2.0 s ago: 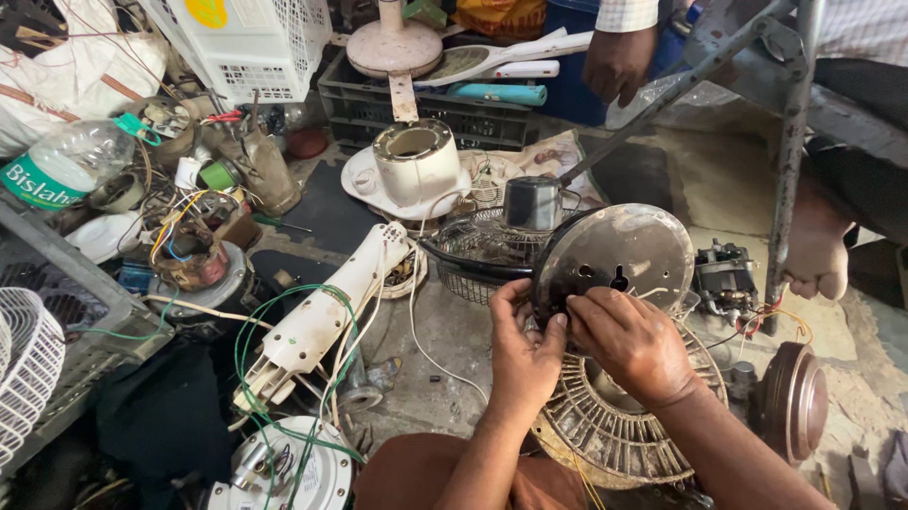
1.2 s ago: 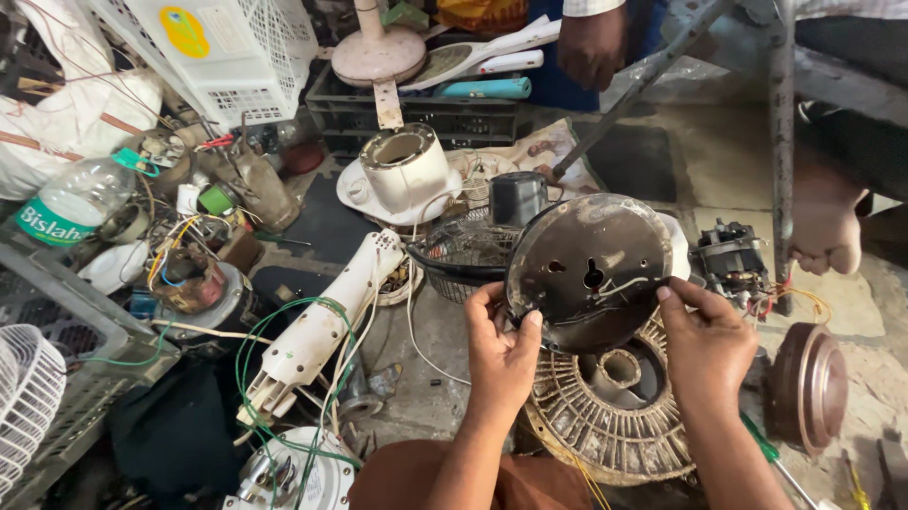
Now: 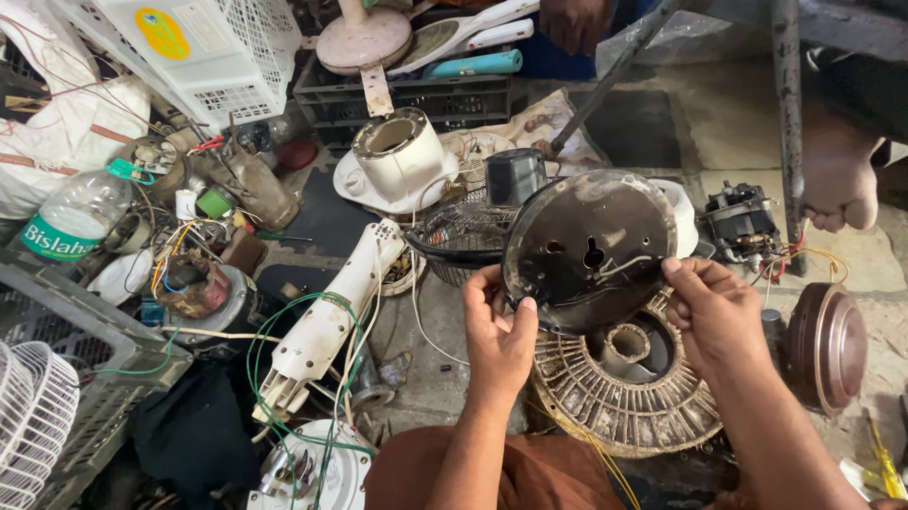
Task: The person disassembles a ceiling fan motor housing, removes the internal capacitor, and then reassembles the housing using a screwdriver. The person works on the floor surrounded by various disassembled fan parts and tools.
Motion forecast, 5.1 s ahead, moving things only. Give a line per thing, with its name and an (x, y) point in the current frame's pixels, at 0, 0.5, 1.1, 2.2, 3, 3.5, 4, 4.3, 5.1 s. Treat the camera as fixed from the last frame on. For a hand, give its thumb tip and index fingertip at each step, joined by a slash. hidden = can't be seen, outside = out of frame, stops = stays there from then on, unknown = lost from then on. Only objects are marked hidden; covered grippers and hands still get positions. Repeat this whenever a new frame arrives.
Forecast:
round metal base cover plate: (590, 251) (620, 225) (664, 242) (598, 240) (594, 245) (591, 246) (595, 243) (588, 247) (585, 237)
black fan with wire cage and round base: (499, 221) (497, 222) (497, 223) (495, 223) (495, 223) (491, 226) (494, 226) (488, 230) (485, 233)
right hand: (675, 263)/(677, 270) (728, 230)/(737, 237) (763, 277)/(761, 287) (685, 234)/(692, 240) (673, 253)/(680, 260) (669, 254)/(673, 259) (666, 256)/(677, 262) (662, 261)/(665, 254) (545, 278)/(547, 266)

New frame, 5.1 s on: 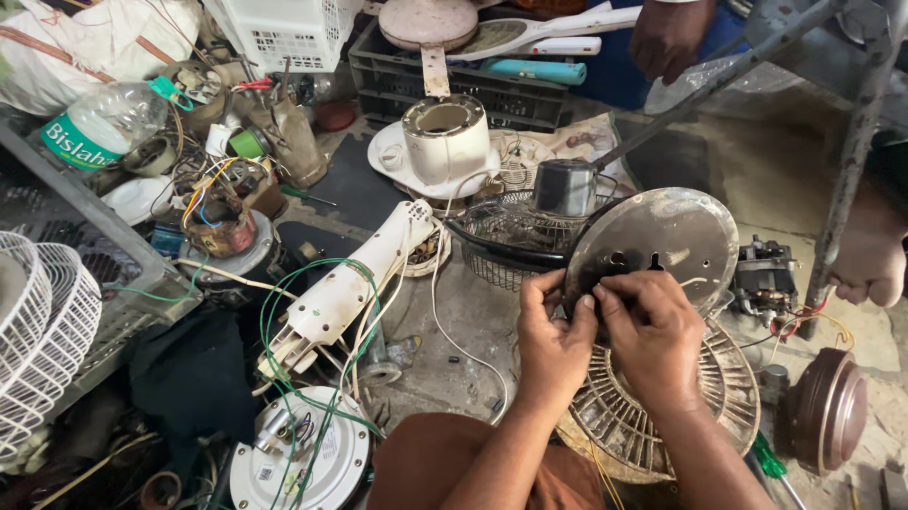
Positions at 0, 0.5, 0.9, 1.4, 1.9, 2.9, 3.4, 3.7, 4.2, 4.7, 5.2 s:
round metal base cover plate: (653, 258) (657, 257) (657, 256) (660, 260) (657, 261) (656, 281) (641, 280) (642, 279) (634, 287) (653, 300) (652, 309)
black fan with wire cage and round base: (545, 235) (547, 234) (548, 232) (550, 234) (547, 234) (557, 241) (576, 238) (590, 236) (589, 233) (624, 236) (639, 235)
left hand: (588, 297)/(568, 274) (590, 298)/(572, 274) (588, 300)/(569, 277) (589, 304)/(571, 276) (591, 304)/(571, 276) (594, 319)/(568, 269) (593, 323)/(563, 272) (595, 319)/(560, 266) (595, 329)/(555, 275) (688, 241)/(688, 213) (689, 265)/(696, 240)
right hand: (603, 292)/(608, 280) (601, 292)/(610, 288) (602, 297)/(613, 283) (600, 294)/(617, 290) (604, 293)/(618, 290) (794, 311)/(789, 306) (699, 340)/(689, 325) (686, 348)/(685, 341) (675, 342)/(684, 333) stops

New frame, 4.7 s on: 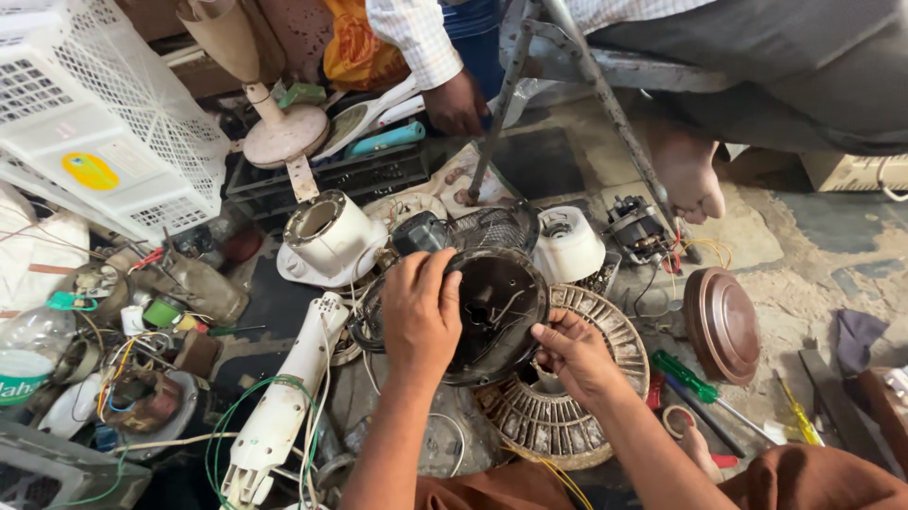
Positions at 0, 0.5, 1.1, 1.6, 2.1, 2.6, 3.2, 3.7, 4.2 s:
round metal base cover plate: (482, 315) (484, 322) (495, 351) (501, 361) (502, 362) (500, 353) (495, 350) (484, 366) (339, 377)
black fan with wire cage and round base: (443, 272) (453, 267) (463, 277) (457, 281) (456, 282) (461, 280) (451, 288) (433, 301) (433, 301)
left hand: (456, 271)/(447, 250) (466, 287)/(459, 268) (470, 336)/(462, 322) (478, 365)/(477, 354) (479, 356)/(474, 331) (478, 336)/(470, 310) (442, 342)/(451, 309) (440, 364)/(441, 346) (269, 442)/(268, 423)
right hand: (537, 326)/(542, 320) (540, 332)/(541, 323) (550, 321)/(540, 318) (550, 323)/(542, 319) (546, 335)/(541, 321) (554, 349)/(550, 332) (510, 429)/(508, 425) (494, 433)/(489, 417) (534, 425)/(533, 420)

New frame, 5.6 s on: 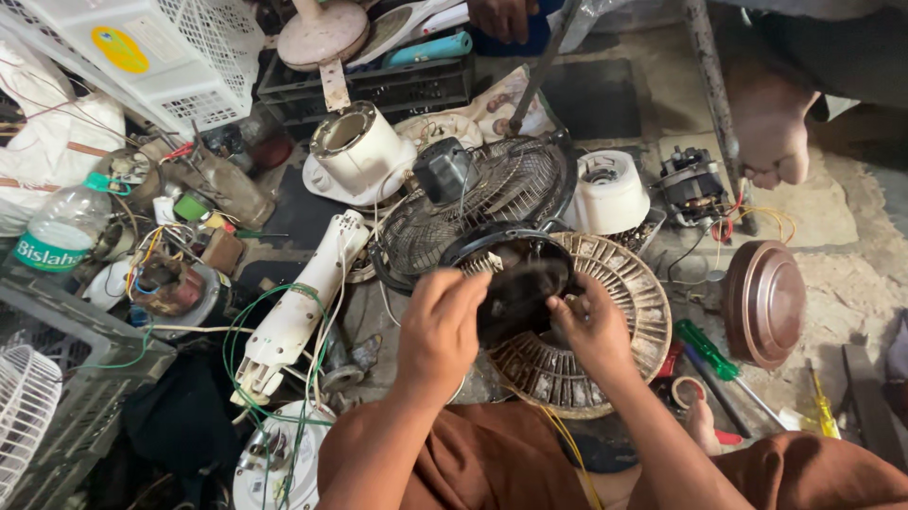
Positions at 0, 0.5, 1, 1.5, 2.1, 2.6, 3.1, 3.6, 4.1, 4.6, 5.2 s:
round metal base cover plate: (514, 300) (493, 288) (526, 253) (515, 262) (511, 267) (519, 259) (517, 265) (543, 298) (530, 289) (482, 274) (502, 270)
black fan with wire cage and round base: (480, 215) (479, 218) (510, 205) (514, 212) (516, 217) (526, 211) (521, 217) (504, 221) (508, 219) (525, 215) (525, 213)
left hand: (482, 297)/(486, 279) (449, 287)/(417, 273) (475, 258)/(442, 210) (444, 252)/(431, 217) (434, 257)/(431, 225) (442, 237)/(433, 212) (444, 246)/(441, 224) (540, 403)/(548, 381) (511, 386)/(493, 329) (418, 332)/(403, 313) (443, 321)/(410, 278)
right hand: (550, 306)/(574, 283) (540, 295)/(556, 291) (610, 263)/(593, 272) (601, 276)/(596, 299) (607, 271)/(601, 296) (608, 271)/(596, 293) (605, 275)/(592, 295) (617, 271)/(598, 264) (604, 281)/(598, 263) (613, 268)/(599, 288) (606, 267)/(592, 283)

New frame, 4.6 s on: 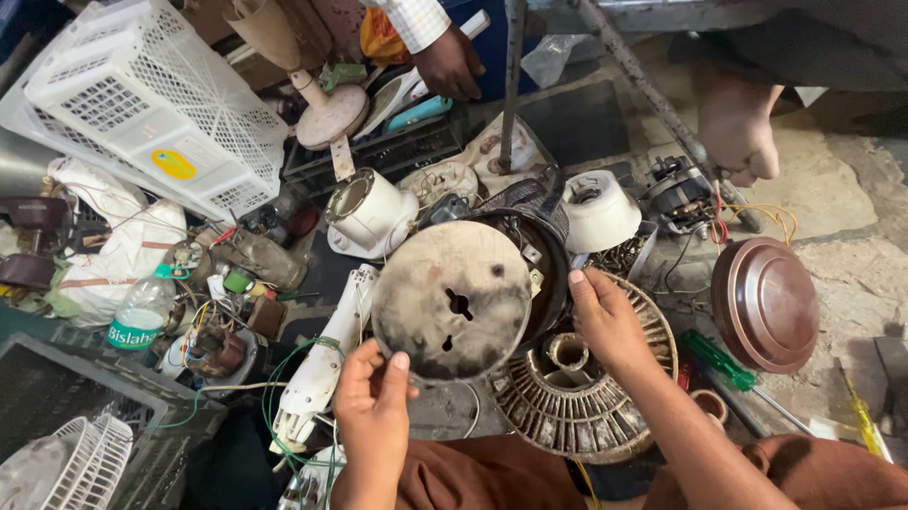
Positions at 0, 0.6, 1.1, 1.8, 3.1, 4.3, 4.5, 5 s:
round metal base cover plate: (453, 300) (470, 294) (486, 280) (484, 285) (457, 298) (461, 311) (462, 305) (462, 301)
black fan with wire cage and round base: (480, 244) (475, 242) (478, 239) (474, 243) (456, 259) (458, 263) (460, 260) (465, 259)
left hand: (399, 357)/(388, 343) (421, 345)/(391, 311) (425, 315)/(403, 277) (427, 327)/(404, 291) (389, 307)/(365, 278) (386, 319)/(371, 307) (384, 310)/(373, 297) (381, 304)/(373, 294)
right hand: (578, 279)/(571, 299) (566, 279)/(560, 295) (569, 276)/(556, 288) (565, 276)/(561, 292) (545, 279)/(539, 304) (547, 283)/(542, 304) (550, 281)/(541, 299) (552, 275)/(541, 297)

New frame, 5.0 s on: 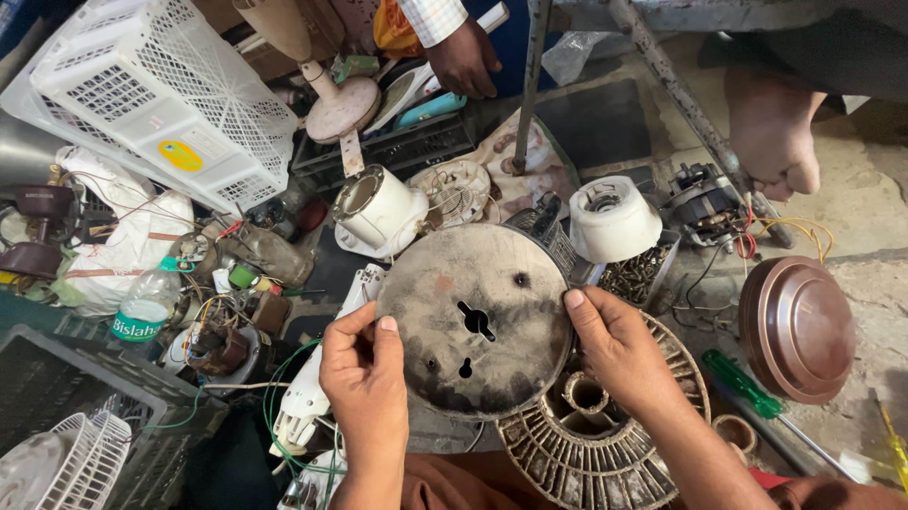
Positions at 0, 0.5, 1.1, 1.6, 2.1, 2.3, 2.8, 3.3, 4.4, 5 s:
round metal base cover plate: (475, 320) (473, 321) (477, 311) (476, 306) stops
black fan with wire cage and round base: (480, 275) (478, 274) (457, 301) (447, 288) (426, 294) (416, 298) stops
left hand: (388, 321)/(380, 310) (400, 314)/(383, 302) (445, 309)/(410, 267) (447, 299)/(410, 258) stops
right hand: (574, 296)/(559, 317) (573, 298)/(561, 322) (700, 286)/(708, 276) (669, 273)/(668, 261) (542, 272)/(542, 261) (536, 273)/(540, 263) (534, 269)/(543, 261) (527, 270)/(526, 258) (530, 269)/(539, 262) (531, 264)/(539, 259)

